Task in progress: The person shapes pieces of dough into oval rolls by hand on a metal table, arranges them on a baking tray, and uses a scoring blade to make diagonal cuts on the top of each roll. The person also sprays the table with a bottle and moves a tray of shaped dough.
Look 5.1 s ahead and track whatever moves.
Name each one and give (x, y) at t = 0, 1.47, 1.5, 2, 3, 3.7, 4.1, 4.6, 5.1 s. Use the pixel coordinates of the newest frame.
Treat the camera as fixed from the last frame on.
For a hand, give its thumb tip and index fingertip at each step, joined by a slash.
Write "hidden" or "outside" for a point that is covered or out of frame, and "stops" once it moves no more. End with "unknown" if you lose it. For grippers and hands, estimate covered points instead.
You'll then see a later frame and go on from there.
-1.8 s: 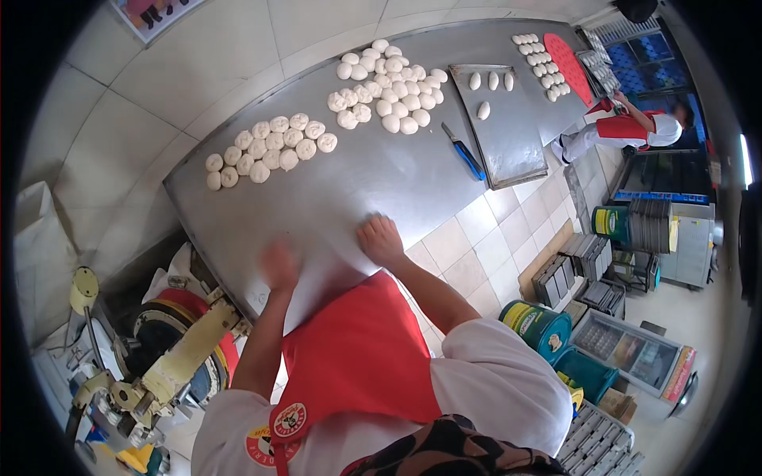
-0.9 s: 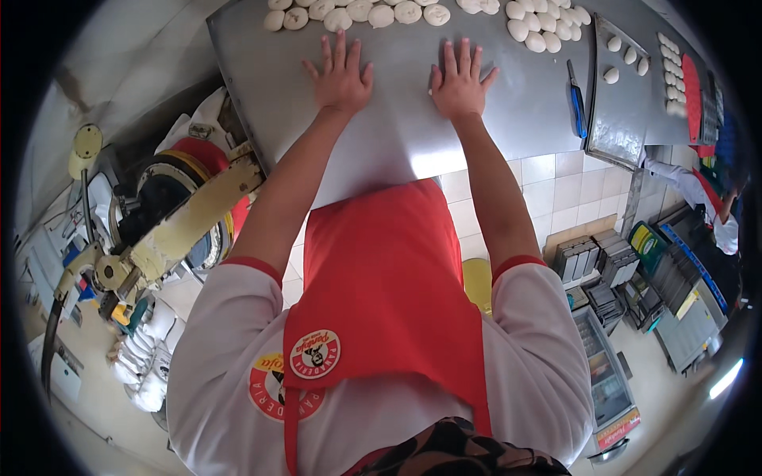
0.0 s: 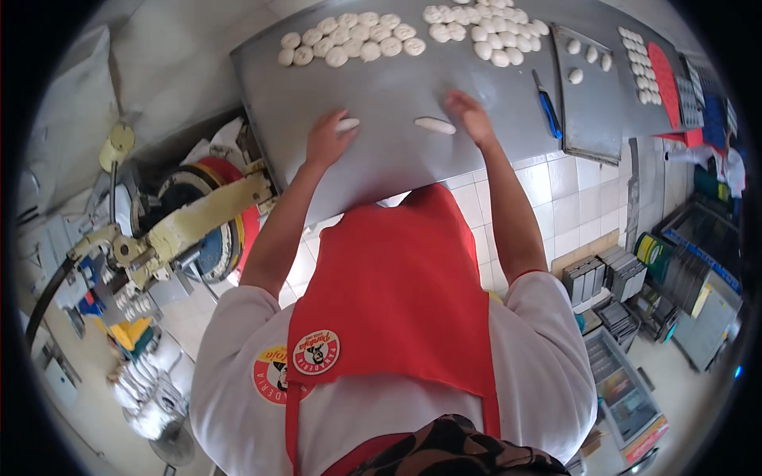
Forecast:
white dough piece: (344, 124) (588, 69) stops
white dough piece: hidden hidden hidden hidden (330, 150) (344, 127) (333, 119) stops
white dough piece: hidden hidden hidden hidden (427, 149) (432, 114) (445, 128) (448, 124) (446, 118)
left hand: (353, 131)/(347, 113) (536, 69)/(531, 61) (519, 74)/(514, 67) (299, 115)/(289, 120) (339, 150)/(326, 144) (355, 122)/(352, 117) (349, 112)/(346, 108) (343, 110)/(340, 106) (346, 103)/(345, 100)
right hand: (448, 99)/(445, 96) (585, 75)/(587, 75) (578, 73)/(581, 73) (579, 105)/(582, 101) (419, 151)/(424, 129) (417, 108)/(423, 104) (429, 121)/(433, 109) (433, 111)/(438, 106) (425, 108)/(436, 103)

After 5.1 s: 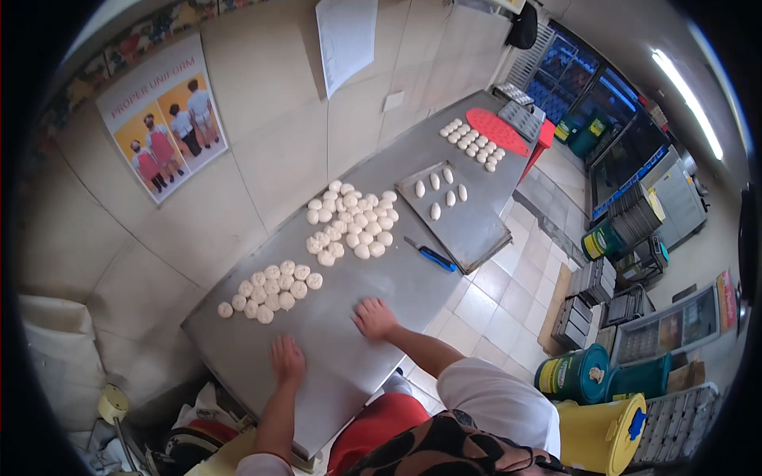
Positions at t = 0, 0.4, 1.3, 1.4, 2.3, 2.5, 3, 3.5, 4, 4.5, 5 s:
white dough piece: (287, 356) (298, 398) (285, 346) (293, 366) (289, 358) (288, 353) (277, 345) (289, 362) (396, 284) (450, 229) (450, 230)
white dough piece: (373, 317) (384, 352) (363, 321) (372, 335) (364, 329) (361, 323) (356, 316) (360, 325) (465, 233) (464, 221) (466, 223)
left hand: (293, 341)/(291, 339) (306, 388)/(304, 378) (291, 335)/(289, 332) (297, 354)/(293, 349) (295, 335)/(279, 321) (295, 339)/(278, 328) (280, 327)/(258, 319) (295, 366)/(281, 357) (393, 287)/(383, 286) (448, 233)/(439, 229) (370, 306)/(362, 305)
right hand: (353, 319)/(359, 310) (366, 352)/(371, 345) (348, 323)/(355, 317) (354, 335)/(359, 329) (346, 319)/(342, 298) (345, 319)/(344, 298) (339, 311)/(340, 287) (366, 332)/(361, 319) (457, 239)/(464, 230) (469, 229)/(474, 230) (460, 225)/(470, 221)

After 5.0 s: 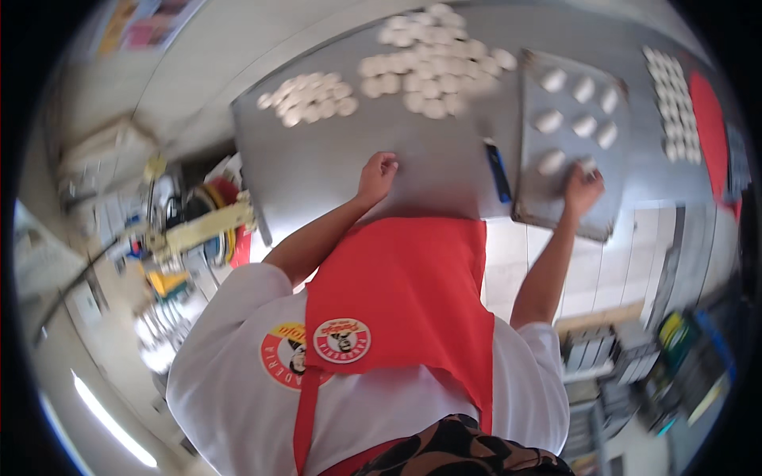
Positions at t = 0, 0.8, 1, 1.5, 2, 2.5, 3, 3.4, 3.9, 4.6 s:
white dough piece: hidden (303, 113) (341, 204) (300, 194) (298, 182) (300, 185) (298, 180) (301, 188) (300, 198) (298, 191)
white dough piece: hidden (314, 125) (344, 208) (366, 192) (386, 183) (386, 194) (391, 200) (380, 200) (381, 216) (376, 200)
left hand: (396, 164)/(392, 157) (307, 117)/(297, 111) (340, 201)/(337, 184) (304, 198)/(299, 190) (310, 175)/(307, 169) (309, 177)/(307, 171) (308, 170)/(308, 163) (311, 179)/(312, 173) (309, 191)/(312, 184) (307, 181)/(309, 175)
right hand: (578, 162)/(595, 170) (437, 247)/(454, 240) (346, 220)/(364, 195) (370, 199)/(371, 178) (380, 173)/(384, 162) (377, 188)/(382, 181) (382, 192)/(385, 185) (373, 186)/(379, 182) (367, 207)/(376, 202) (362, 193)/(372, 188)

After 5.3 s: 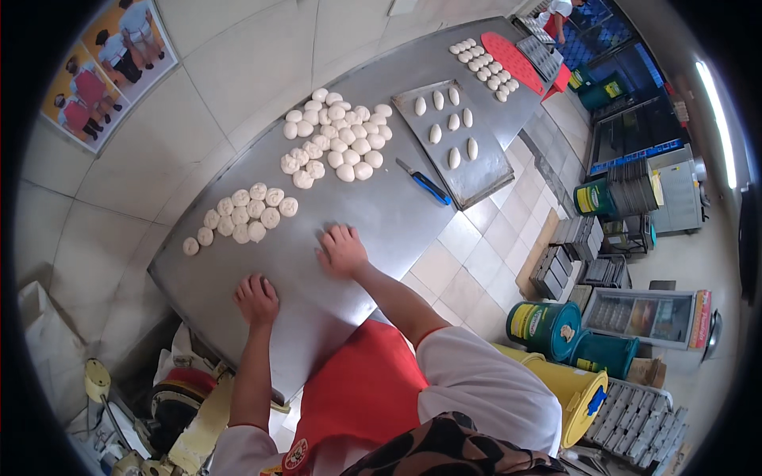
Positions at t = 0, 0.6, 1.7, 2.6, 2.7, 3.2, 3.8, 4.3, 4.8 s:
white dough piece: (257, 297) (254, 292) (262, 290) (442, 177) (461, 176) (461, 184) (464, 182) stops
white dough piece: (341, 250) (340, 247) (333, 250) (486, 141) stops
left hand: (263, 282)/(258, 274) (260, 268)/(243, 254) (269, 292)/(259, 275) (451, 183)/(439, 172) (469, 181)/(461, 168) (441, 195)/(432, 186) (339, 296)/(332, 300) (274, 272)/(274, 276) (254, 210)/(246, 210)
right hand: (321, 252)/(325, 236) (320, 241)/(317, 218) (340, 256)/(333, 239) (477, 145)/(487, 145) (490, 145)/(501, 145) (467, 155)/(475, 150) (458, 179)/(464, 179) (455, 211)/(459, 210) (449, 262)/(454, 255)

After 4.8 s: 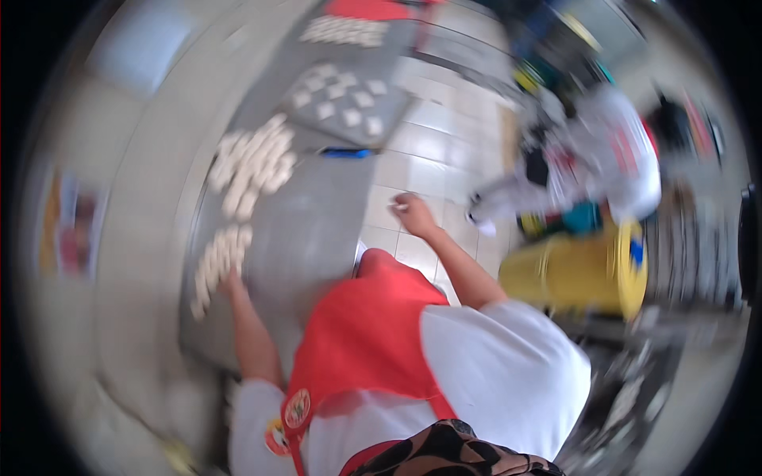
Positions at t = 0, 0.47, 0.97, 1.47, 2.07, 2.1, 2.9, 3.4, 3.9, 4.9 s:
white dough piece: hidden (286, 275) (279, 316) (277, 314) (277, 320) (281, 322) (271, 329) (290, 341) (278, 321) (268, 313)
white dough piece: hidden (303, 266) (331, 255) (292, 245) (297, 255) (302, 258) (327, 247) (343, 260) (316, 252) (290, 252)
left hand: (231, 257)/(227, 261) (280, 270)/(286, 271) (286, 315)/(276, 315) (283, 299)/(275, 304) (272, 309)/(267, 311) (271, 310)/(266, 313) (272, 313)/(269, 311) (289, 324)/(286, 321) (273, 305)/(268, 302) (266, 294)/(261, 293)
right hand: (391, 207)/(394, 199) (302, 273)/(298, 263) (322, 266)/(313, 256) (282, 249)/(282, 240) (287, 263)/(289, 255) (287, 267)/(290, 258) (314, 252)/(311, 247) (328, 269)/(327, 263) (300, 262)/(303, 251) (274, 260)/(276, 250)

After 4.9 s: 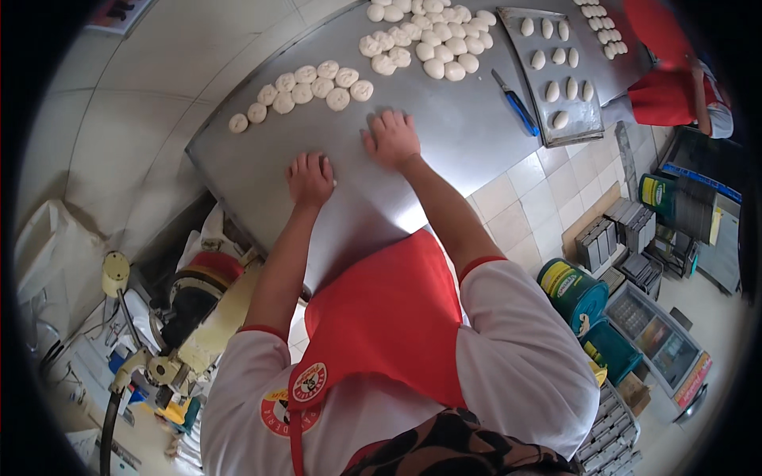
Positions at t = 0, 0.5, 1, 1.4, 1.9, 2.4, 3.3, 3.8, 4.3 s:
white dough piece: (552, 90) (552, 90) (552, 90) (552, 90) (552, 90) (552, 90) (552, 90) (539, 86) (531, 83)
white dough piece: (571, 88) (571, 88) (571, 88) (571, 88) (571, 88) (571, 88) (571, 88) (571, 88) (557, 83)
white dough piece: (313, 178) (318, 172) (319, 192) (323, 193) (316, 178) (319, 174) (561, 104) (575, 114) (575, 114)
white dough piece: (389, 138) (399, 151) (399, 170) (396, 172) (380, 149) (389, 157) (576, 107) stops
left hand: (327, 158)/(321, 153) (332, 154)/(322, 141) (327, 168)/(309, 151) (331, 192)/(319, 173) (321, 159)/(307, 147) (324, 182)/(316, 166) (561, 113)/(556, 92) (554, 90)/(549, 76) (546, 85)/(540, 69)
right hand: (367, 133)/(376, 124) (378, 146)/(381, 129) (377, 158)/(378, 136) (382, 177)/(381, 154) (365, 149)/(367, 126) (394, 169)/(397, 154) (578, 105)/(587, 109) (575, 97)/(577, 94) (560, 75)/(564, 71)

